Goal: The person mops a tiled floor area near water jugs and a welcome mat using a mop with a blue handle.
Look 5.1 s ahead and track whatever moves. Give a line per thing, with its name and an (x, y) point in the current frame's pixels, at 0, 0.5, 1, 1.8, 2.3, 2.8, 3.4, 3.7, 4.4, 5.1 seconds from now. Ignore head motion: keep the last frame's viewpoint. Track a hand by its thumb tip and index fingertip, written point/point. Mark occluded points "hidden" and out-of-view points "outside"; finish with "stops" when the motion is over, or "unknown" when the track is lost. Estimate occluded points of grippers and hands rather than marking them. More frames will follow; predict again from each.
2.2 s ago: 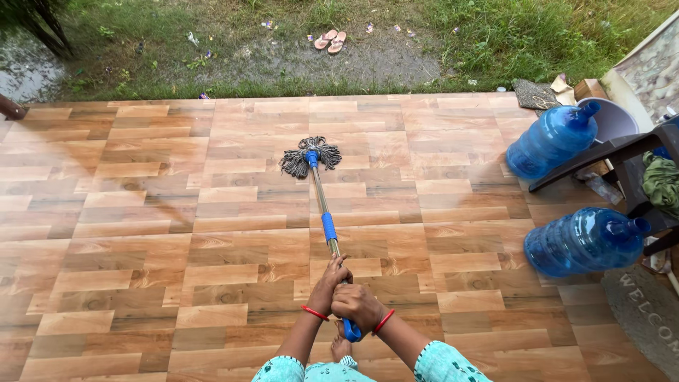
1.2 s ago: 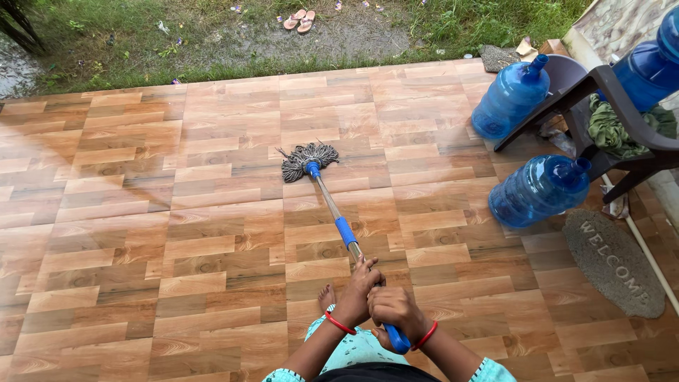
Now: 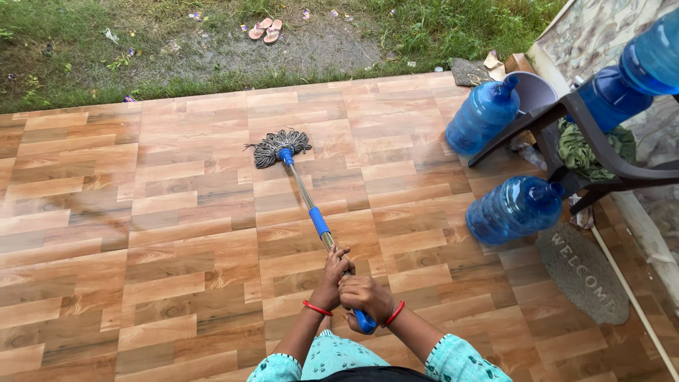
string mop with blue handle: (318, 221) (392, 256) (351, 203) (354, 185) (391, 220) (369, 168) (375, 160) (402, 192) (398, 147) (401, 164)
left hand: (354, 276)/(351, 271) (440, 330)/(437, 320) (386, 278)/(382, 272) (365, 246)/(366, 240) (409, 296)/(410, 287) (377, 234)/(378, 228) (381, 224)/(382, 217) (412, 267)/(414, 257) (390, 215)/(391, 209) (392, 232)/(394, 225)
right hand: (352, 313)/(352, 304) (450, 381)/(458, 371) (377, 302)/(387, 295) (360, 273)/(364, 264) (403, 333)/(413, 321) (368, 247)/(375, 240) (375, 237)/(378, 226) (409, 287)/(418, 279) (383, 220)/(387, 212) (382, 240)/(389, 232)

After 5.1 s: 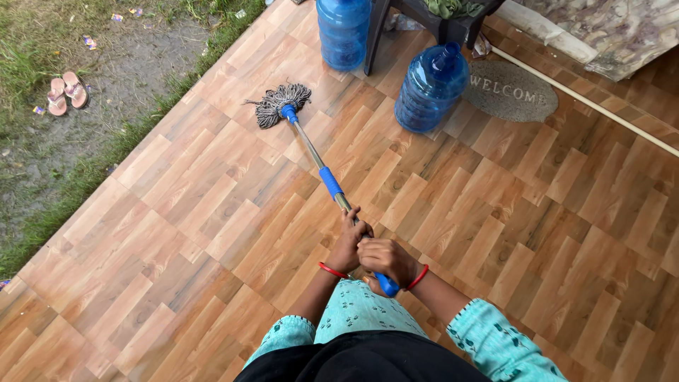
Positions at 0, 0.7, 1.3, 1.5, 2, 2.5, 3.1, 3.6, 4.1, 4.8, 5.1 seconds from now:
string mop with blue handle: (331, 183) (338, 171) (328, 146) (353, 175) (372, 173) (333, 87) (350, 107) (381, 141) (343, 91) (329, 100) (363, 138)
left hand: (373, 243)/(369, 235) (380, 246)/(378, 236) (354, 203)/(354, 202) (387, 229)/(386, 226) (422, 232)/(416, 223) (385, 145)/(379, 139) (400, 161)/(397, 159) (442, 197)/(436, 187) (407, 138)/(400, 134) (390, 140)/(386, 138) (435, 172)/(428, 167)
right hand: (372, 279)/(373, 268) (369, 269)/(375, 264) (351, 233)/(349, 225) (388, 270)/(389, 261) (421, 270)/(430, 263) (379, 150)/(380, 144) (406, 175)/(406, 166) (464, 209)/(468, 202) (414, 140)/(416, 135) (395, 146)/(394, 139) (453, 189)/(456, 182)

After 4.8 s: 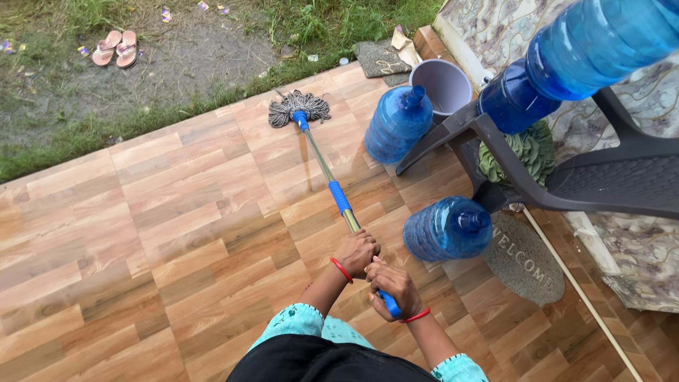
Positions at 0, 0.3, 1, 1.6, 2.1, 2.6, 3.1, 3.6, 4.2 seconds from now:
string mop with blue handle: (339, 197) (348, 265) (312, 256) (286, 251) (311, 345) (260, 301) (223, 273) (258, 363) (220, 327)
left hand: (374, 261)/(371, 256) (398, 327)/(393, 317) (370, 332)/(363, 318) (339, 309)/(334, 301) outside (329, 370)/(324, 355) (278, 329)/(274, 322) outside outside
right hand: (373, 294)/(376, 289) outside (358, 378)/(367, 372) (321, 360)/(326, 357) outside outside outside outside outside

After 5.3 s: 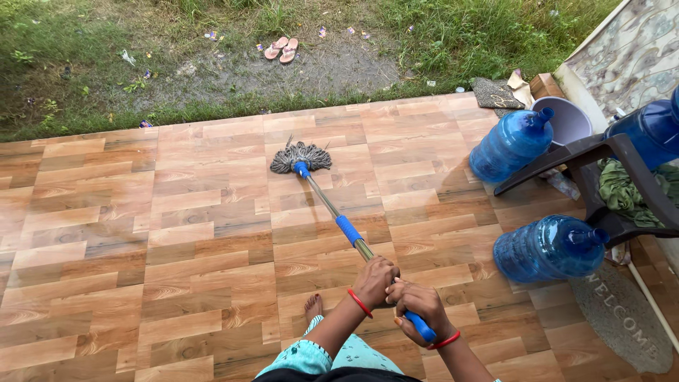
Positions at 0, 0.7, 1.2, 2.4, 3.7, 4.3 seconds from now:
string mop with blue handle: (348, 229) (308, 187) (310, 203) (292, 192) (279, 227) (246, 193)
left hand: (398, 284)/(393, 281) (346, 244)/(341, 242) (348, 259)/(343, 258) (336, 249)/(334, 247) (329, 281)/(324, 276) (284, 248)/(281, 246)
right hand: (398, 318)/(403, 312) (337, 262)/(339, 256) (338, 285)/(338, 279) (323, 270)/(329, 264) (308, 317)/(319, 312) (256, 278)/(259, 270)

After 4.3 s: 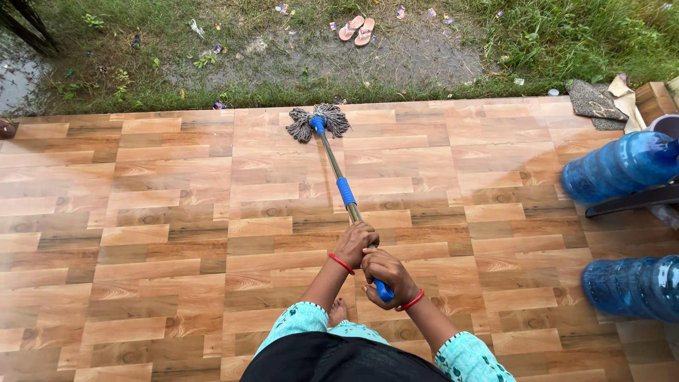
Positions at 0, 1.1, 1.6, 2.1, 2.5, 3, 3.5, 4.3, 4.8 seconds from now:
string mop with blue handle: (346, 192) (344, 239) (317, 196) (331, 252) (351, 277) (329, 241) (301, 241) (312, 290) (266, 217)
left hand: (374, 248)/(371, 246) (377, 300)/(373, 297) (339, 249)/(337, 249) (366, 301)/(364, 301) (398, 326)/(396, 325) (374, 302)/(370, 293) (346, 289)/(341, 287) (379, 352)/(372, 341) (313, 265)/(311, 259)
right hand: (368, 288)/(373, 281) (369, 358)/(378, 350) (329, 291)/(329, 286) (356, 371)/(362, 363) outside (362, 363)/(375, 352) (326, 360)/(335, 347) outside (298, 306)/(298, 302)

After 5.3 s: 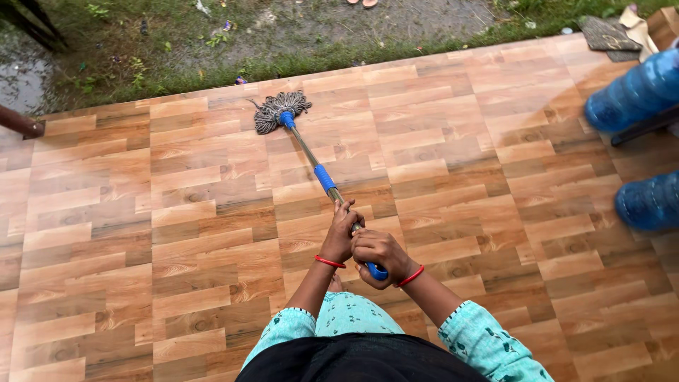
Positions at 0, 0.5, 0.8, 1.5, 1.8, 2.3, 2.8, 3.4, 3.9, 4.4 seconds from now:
string mop with blue handle: (325, 178) (370, 229) (361, 217) (333, 147) (349, 184) (391, 261) (384, 206) (377, 153) (429, 252) (459, 299)
left hand: (365, 229)/(361, 222) (417, 299)/(417, 288) (401, 293)/(400, 284) (359, 215)/(356, 204) (385, 255)/(381, 245) (437, 370)/(441, 346) (418, 306)/(418, 291) (384, 216)/(381, 209) (451, 320)/(446, 310) (488, 373)/(483, 361)
right hand: (365, 268)/(366, 263) (417, 356)/(421, 352) (393, 340)/(403, 336) (345, 232)/(347, 228) (369, 283)/(371, 278) outside (415, 328)/(421, 329) (369, 244)/(375, 238) outside/(465, 381) outside

